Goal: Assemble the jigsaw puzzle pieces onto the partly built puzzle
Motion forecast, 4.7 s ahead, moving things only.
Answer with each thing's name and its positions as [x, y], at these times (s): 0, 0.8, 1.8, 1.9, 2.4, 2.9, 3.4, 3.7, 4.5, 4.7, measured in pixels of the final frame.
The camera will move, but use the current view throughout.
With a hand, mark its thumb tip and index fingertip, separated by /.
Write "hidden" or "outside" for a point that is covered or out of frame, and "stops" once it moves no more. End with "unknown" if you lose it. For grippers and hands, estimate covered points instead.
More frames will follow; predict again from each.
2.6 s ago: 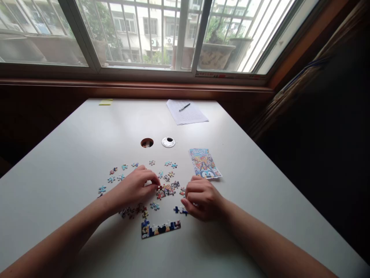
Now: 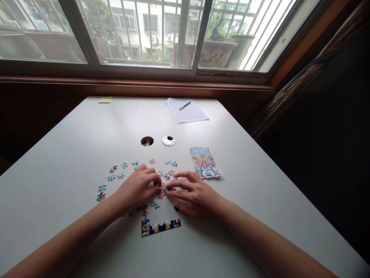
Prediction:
left hand: [162, 187]/[159, 189] [154, 174]/[155, 174] [158, 191]/[166, 188] [158, 191]/[166, 188] [157, 191]/[166, 188] [149, 176]/[156, 175] [149, 175]/[154, 175] [154, 182]/[159, 181] [159, 188]/[161, 185] [160, 188]/[161, 185]

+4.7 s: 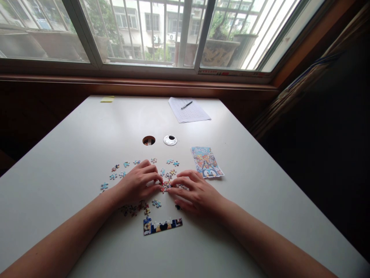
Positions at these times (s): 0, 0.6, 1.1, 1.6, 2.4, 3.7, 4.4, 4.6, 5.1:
pink and orange jigsaw piece: [164, 185] [164, 185] [163, 184] [152, 172] [141, 166] stops
left hand: [161, 187]/[162, 184] [161, 185]/[162, 183] [161, 185]/[161, 184] [153, 172]/[150, 173] [142, 164]/[141, 164] [87, 170]/[91, 158] [94, 176]/[102, 163] [102, 179]/[112, 166] [103, 180]/[114, 169]
right hand: [177, 201]/[168, 191] [176, 204]/[165, 192] [176, 205]/[165, 192] [176, 204]/[165, 192] [185, 187]/[176, 182] [195, 171]/[188, 170] [196, 167]/[190, 165] [195, 167]/[189, 166] [194, 169]/[188, 168]

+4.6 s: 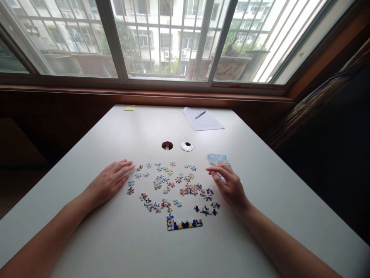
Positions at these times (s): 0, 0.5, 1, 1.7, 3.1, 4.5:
left hand: [128, 178]/[135, 167] [129, 178]/[138, 170] [132, 176]/[138, 168] [138, 171]/[140, 168] stops
right hand: [214, 173]/[207, 171] [212, 174]/[206, 173] [207, 188]/[200, 185] [203, 213]/[193, 207] [204, 213]/[195, 207] [204, 216]/[196, 210]

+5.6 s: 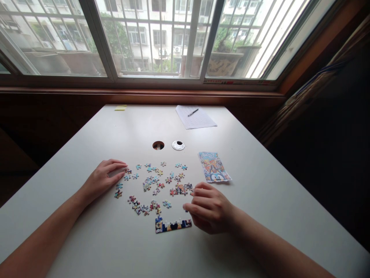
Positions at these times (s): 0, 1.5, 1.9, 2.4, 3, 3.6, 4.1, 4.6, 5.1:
red and black jigsaw piece: [128, 171] [128, 171] [129, 172] [128, 172] [152, 192] [174, 197] stops
left hand: [126, 173]/[127, 167] [127, 173]/[128, 170] [127, 172]/[128, 171] [126, 172]/[125, 170] [150, 189]/[150, 189] [170, 196]/[171, 196] [171, 195]/[171, 197] [170, 195]/[171, 195] [169, 197]/[173, 200]
right hand: [193, 215]/[185, 211] [193, 215]/[185, 211] [193, 215]/[186, 211] [194, 213]/[185, 210] [194, 207]/[185, 204] [187, 203]/[179, 196] [186, 206]/[175, 198] [186, 208]/[175, 199] [189, 203]/[184, 202]

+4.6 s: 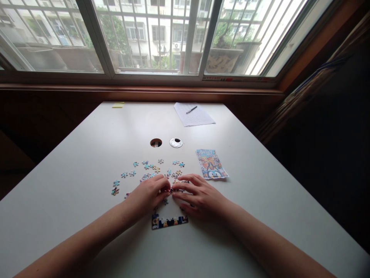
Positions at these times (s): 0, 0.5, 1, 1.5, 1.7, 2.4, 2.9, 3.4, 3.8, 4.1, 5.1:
left hand: [167, 192]/[168, 192] [166, 194]/[170, 196] [167, 194]/[171, 195] [161, 196]/[169, 195] [159, 199]/[171, 196] [160, 198]/[172, 195] [160, 198]/[173, 194] [160, 199]/[174, 194] [160, 199]/[174, 194] [160, 199]/[174, 195] [153, 186]/[152, 191]
right hand: [182, 205]/[172, 195] [186, 200]/[180, 198] [185, 201]/[175, 196] [183, 203]/[172, 195] [183, 203]/[171, 194] [182, 204]/[172, 195] [183, 204]/[172, 195] [183, 204]/[172, 195] [183, 203]/[171, 195] [183, 203]/[171, 195] [203, 171]/[196, 168]

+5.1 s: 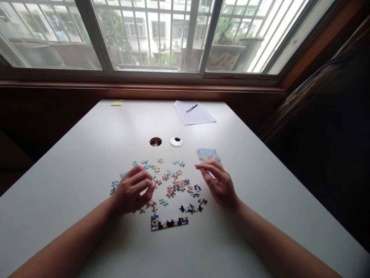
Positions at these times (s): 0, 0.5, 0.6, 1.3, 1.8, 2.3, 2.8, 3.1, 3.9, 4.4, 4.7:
left hand: [152, 186]/[151, 191] [149, 183]/[146, 190] [149, 182]/[147, 189] [153, 185]/[155, 187] [165, 195]/[167, 186] [167, 197]/[170, 188] [166, 196]/[169, 188] [166, 196]/[170, 188] [154, 179]/[160, 176] [136, 160]/[141, 158] [127, 152]/[132, 151]
right hand: [204, 171]/[196, 168] [210, 165]/[203, 163] [214, 164]/[206, 161] [218, 162]/[211, 160] [218, 162]/[211, 160] [226, 161]/[220, 159] stops

